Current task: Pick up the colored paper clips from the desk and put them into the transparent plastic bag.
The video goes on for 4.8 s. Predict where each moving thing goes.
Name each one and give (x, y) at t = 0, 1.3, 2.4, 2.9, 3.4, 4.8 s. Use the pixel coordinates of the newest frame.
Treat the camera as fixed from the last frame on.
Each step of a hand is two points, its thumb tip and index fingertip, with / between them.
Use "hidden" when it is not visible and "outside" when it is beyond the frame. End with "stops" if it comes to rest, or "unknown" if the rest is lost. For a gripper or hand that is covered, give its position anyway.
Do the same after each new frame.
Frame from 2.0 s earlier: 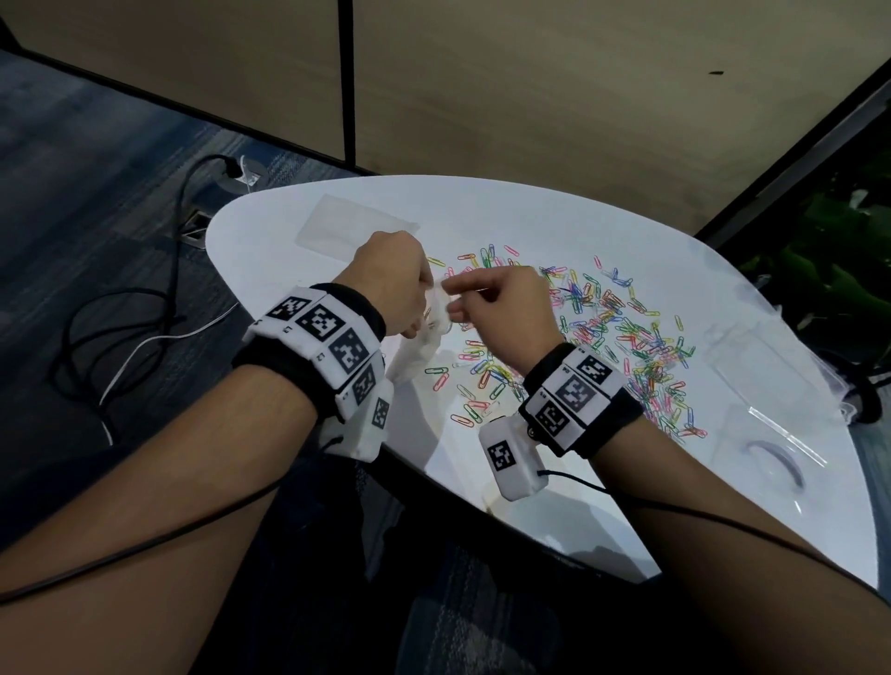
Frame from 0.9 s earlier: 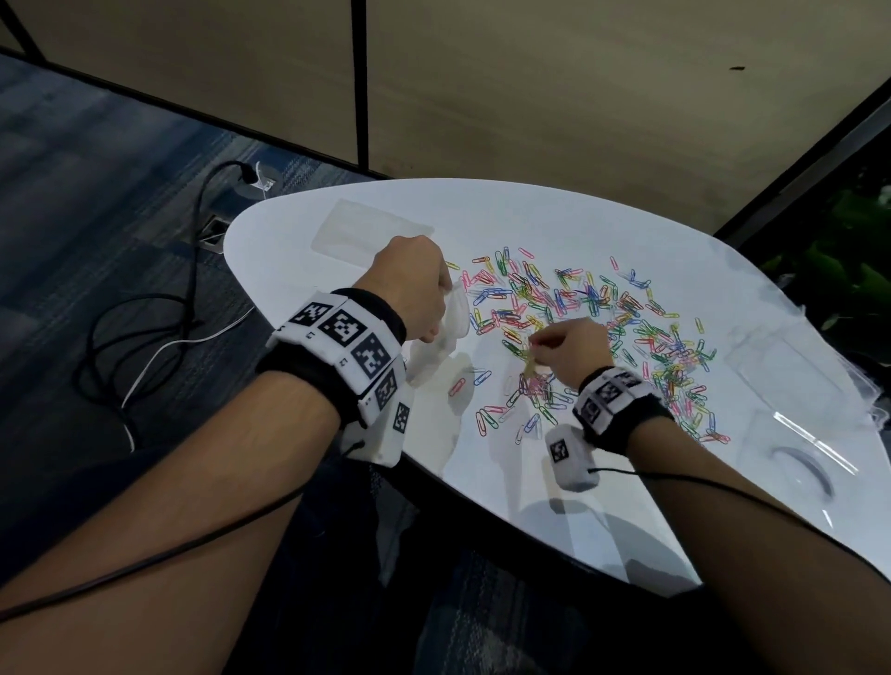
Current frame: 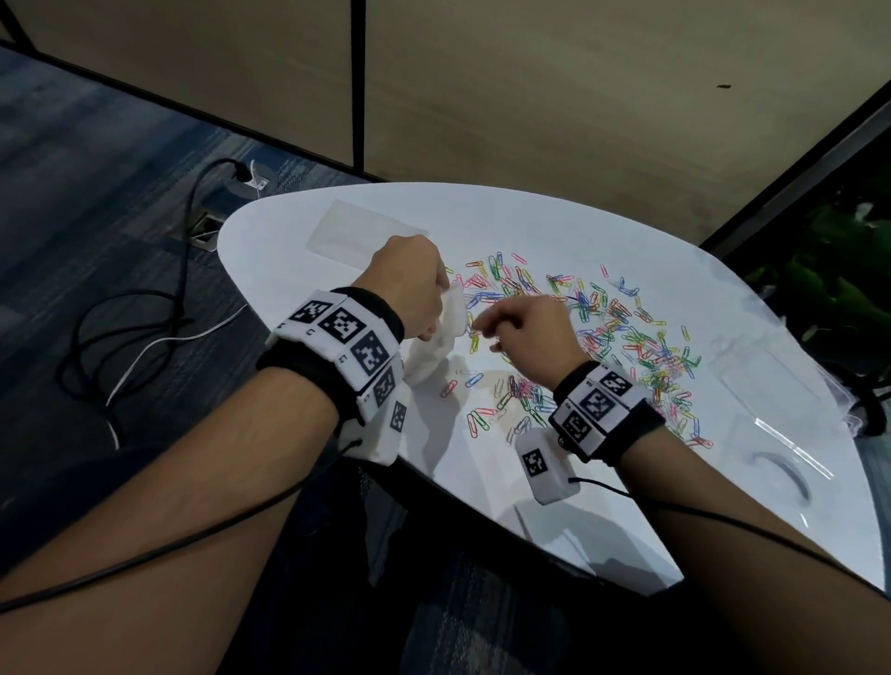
transparent plastic bag: (439, 338) (450, 342) (436, 351) (443, 337) (456, 345) (463, 346)
bunch of colored paper clips: (475, 331) (523, 303) hidden hidden hidden hidden
left hand: (424, 293)/(440, 289) (445, 299)/(456, 297) (430, 308)/(449, 308) (430, 314)/(442, 294) (446, 323)/(459, 307) (459, 314)/(469, 306)
right hand: (509, 324)/(474, 325) (533, 307)/(531, 297) (461, 320)/(448, 312) (468, 444)/(459, 397) (538, 418)/(515, 383) (509, 467)/(488, 422)

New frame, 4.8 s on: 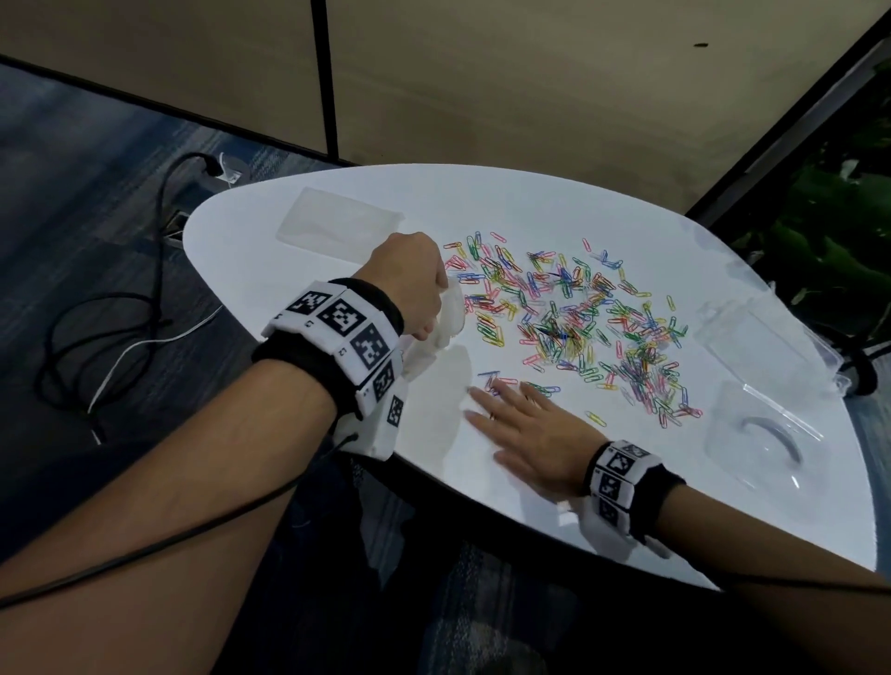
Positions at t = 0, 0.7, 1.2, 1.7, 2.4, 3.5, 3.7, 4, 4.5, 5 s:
transparent plastic bag: (439, 328) (459, 332) (474, 340) (474, 367) (480, 353) (482, 356) (485, 367) (483, 365) (491, 343) (472, 347)
bunch of colored paper clips: hidden (557, 358) (530, 293) hidden hidden hidden hidden hidden hidden hidden
bunch of colored paper clips: hidden hidden hidden hidden (573, 377) (518, 320) (502, 333) hidden hidden hidden
left hand: (431, 296)/(442, 287) (454, 293)/(466, 288) (473, 298)/(485, 294) (480, 302)/(494, 315) (474, 320)/(484, 305) (489, 307)/(500, 304) (492, 315)/(504, 315) (489, 316)/(502, 312) (481, 302)/(495, 302) (464, 303)/(474, 298)
right hand: (495, 448)/(472, 405) (567, 367)/(567, 379) (544, 297)/(537, 285) (498, 328)/(482, 328) (561, 391)/(583, 364) (533, 314)/(520, 311) (509, 335)/(502, 322) (512, 333)/(492, 323) (556, 372)/(578, 331) (535, 357)/(560, 339)

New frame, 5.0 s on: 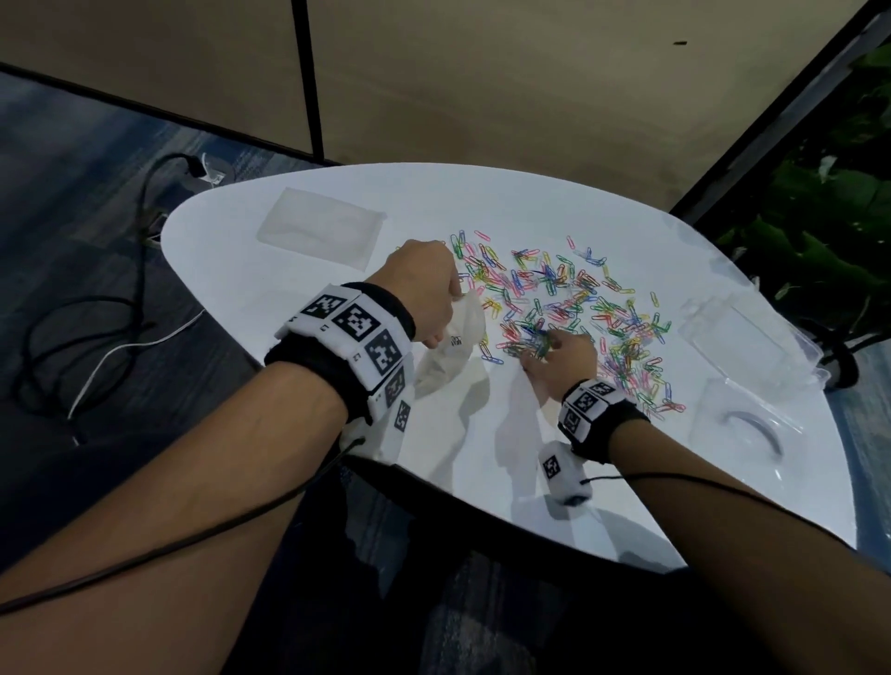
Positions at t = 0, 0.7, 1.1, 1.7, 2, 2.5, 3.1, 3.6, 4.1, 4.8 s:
transparent plastic bag: (452, 345) (464, 346) (477, 357) (447, 343) (393, 333) (410, 332) (477, 344) (532, 381) (544, 368) (529, 369)
bunch of colored paper clips: (539, 342) (538, 331) (505, 314) hidden hidden hidden hidden hidden hidden hidden
bunch of colored paper clips: hidden hidden hidden hidden (500, 336) (490, 326) (559, 278) hidden hidden hidden
bunch of colored paper clips: hidden hidden hidden hidden hidden hidden hidden hidden (645, 383) (637, 352)
left hand: (444, 301)/(454, 296) (454, 298)/(466, 302) (475, 311)/(489, 318) (434, 284)/(446, 291) (384, 276)/(396, 285) (393, 285)/(411, 294) (466, 297)/(477, 304) (538, 320)/(548, 336) (541, 317)/(551, 323) (520, 313)/(534, 318)
right hand: (520, 355)/(545, 337) (551, 337)/(546, 335) (524, 318)/(516, 305) (524, 401)/(552, 350) (480, 353)/(508, 322) (504, 328)/(503, 334) (572, 271)/(563, 274) (570, 334)/(556, 333) (624, 403)/(673, 377) (636, 345)/(635, 344)

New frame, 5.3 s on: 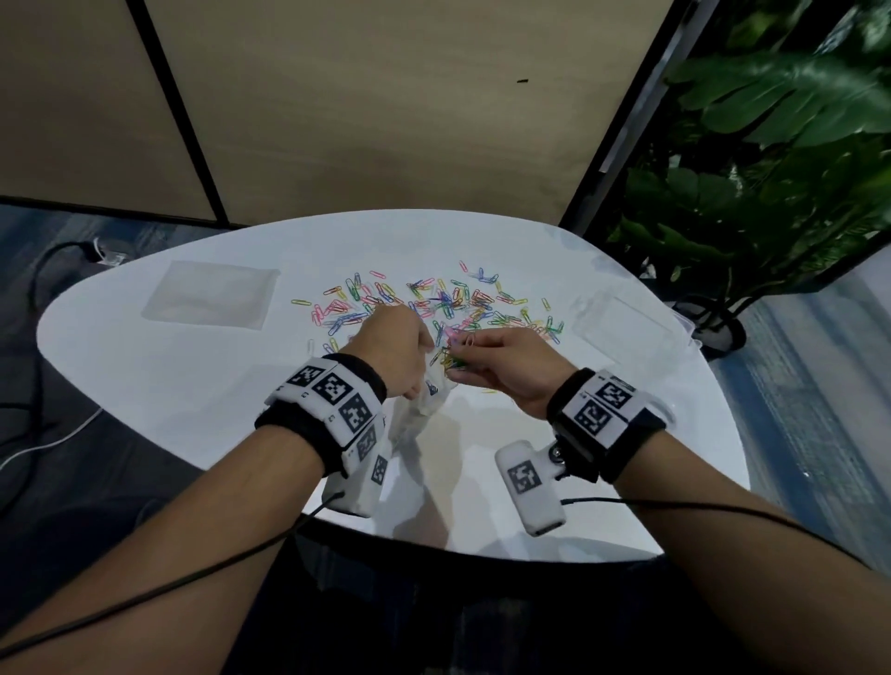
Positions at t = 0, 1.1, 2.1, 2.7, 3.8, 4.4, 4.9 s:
transparent plastic bag: (422, 399) (415, 393) (412, 395) (408, 411) (401, 394) stops
bunch of colored paper clips: hidden (525, 373) (521, 342) (418, 373) hidden hidden hidden
bunch of colored paper clips: hidden hidden hidden hidden (510, 380) (466, 357) (485, 323)
left hand: (420, 351)/(431, 348) (402, 339)/(417, 345) (400, 346)/(414, 346) (402, 354)/(416, 350) (390, 350)/(403, 348) (384, 347)/(399, 346) (392, 351)/(405, 345)
right hand: (456, 354)/(453, 353) (526, 403)/(536, 376) (521, 342)/(521, 340) (423, 381)/(411, 374) (504, 410)/(523, 368) (478, 358)/(473, 359) (485, 319)/(483, 327)

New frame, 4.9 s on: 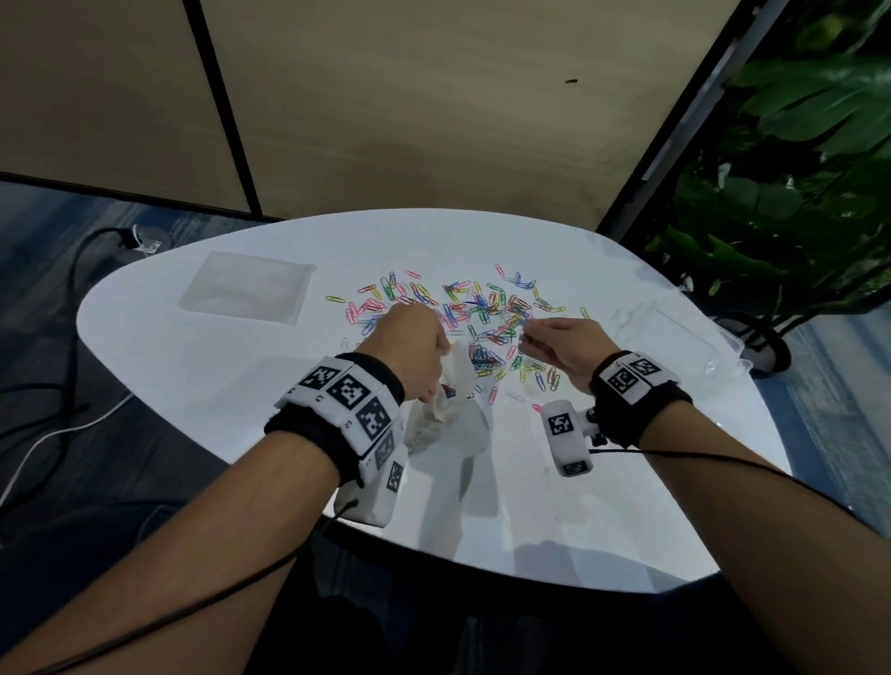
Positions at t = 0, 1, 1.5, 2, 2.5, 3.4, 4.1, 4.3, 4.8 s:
transparent plastic bag: (440, 398) (445, 404) (445, 394) (445, 398) (453, 411) (443, 394) (424, 393) (424, 393) (437, 388)
bunch of colored paper clips: hidden (556, 347) (556, 344) (548, 355) (469, 380) hidden hidden hidden hidden
bunch of colored paper clips: hidden hidden hidden hidden hidden (546, 382) (505, 345) (507, 355) (488, 329)
left hand: (432, 356)/(444, 351) (434, 344)/(452, 348) (430, 339)/(446, 342) (438, 349)/(449, 349) (455, 365)/(466, 359) (429, 341)/(441, 342) (408, 351)/(423, 344) (409, 347)/(424, 342) (424, 349)/(435, 341)
right hand: (525, 327)/(523, 335) (545, 326)/(546, 318) (561, 340)/(565, 326) (550, 348)/(550, 359) (476, 385)/(466, 377) (541, 411)/(560, 372) (520, 349)/(509, 342) (522, 352)/(520, 360) (498, 318)/(488, 318)

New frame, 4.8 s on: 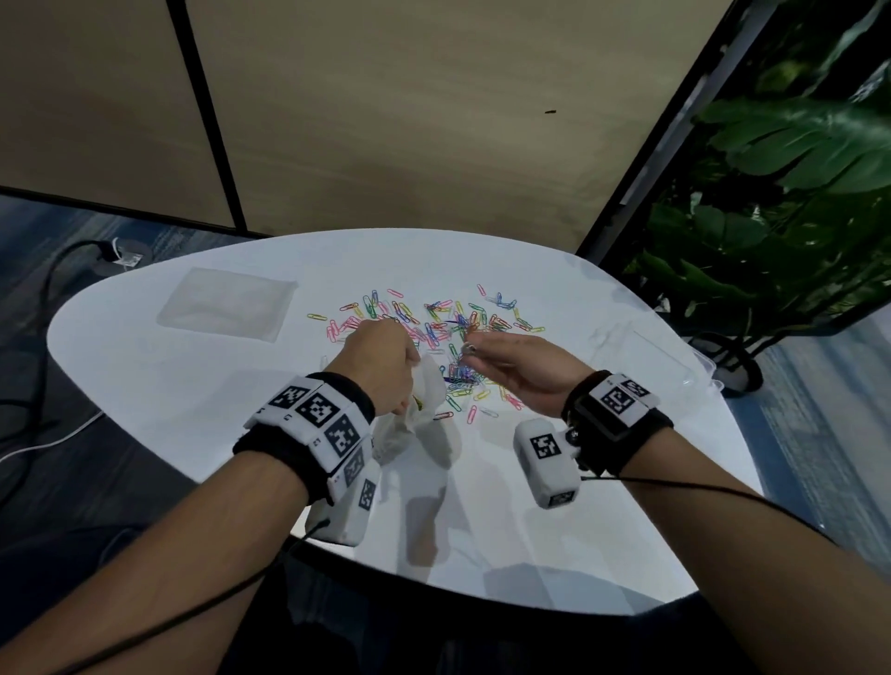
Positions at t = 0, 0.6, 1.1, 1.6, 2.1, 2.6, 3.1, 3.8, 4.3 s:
transparent plastic bag: (415, 408) (403, 428) (384, 412) (369, 406) (384, 401) (392, 427) (390, 404) (362, 408) (381, 402)
bunch of colored paper clips: hidden hidden hidden (449, 376) (471, 349) (411, 378) hidden hidden hidden
bunch of colored paper clips: hidden hidden hidden hidden hidden hidden hidden (436, 375) (479, 346)
left hand: (403, 368)/(413, 360) (403, 358)/(422, 371) (370, 364)/(386, 360) (350, 358)/(368, 359) (369, 368)/(382, 360) (393, 363)/(409, 369) (375, 364)/(389, 355) (340, 359)/(359, 361) (364, 364)/(380, 361)
right hand: (476, 338)/(466, 339) (434, 385)/(416, 395) (528, 370)/(531, 350) (461, 387)/(454, 375) (475, 347)/(473, 342) (411, 388)/(405, 385) (465, 371)/(465, 353) (450, 375)/(439, 367) (479, 344)/(482, 349)

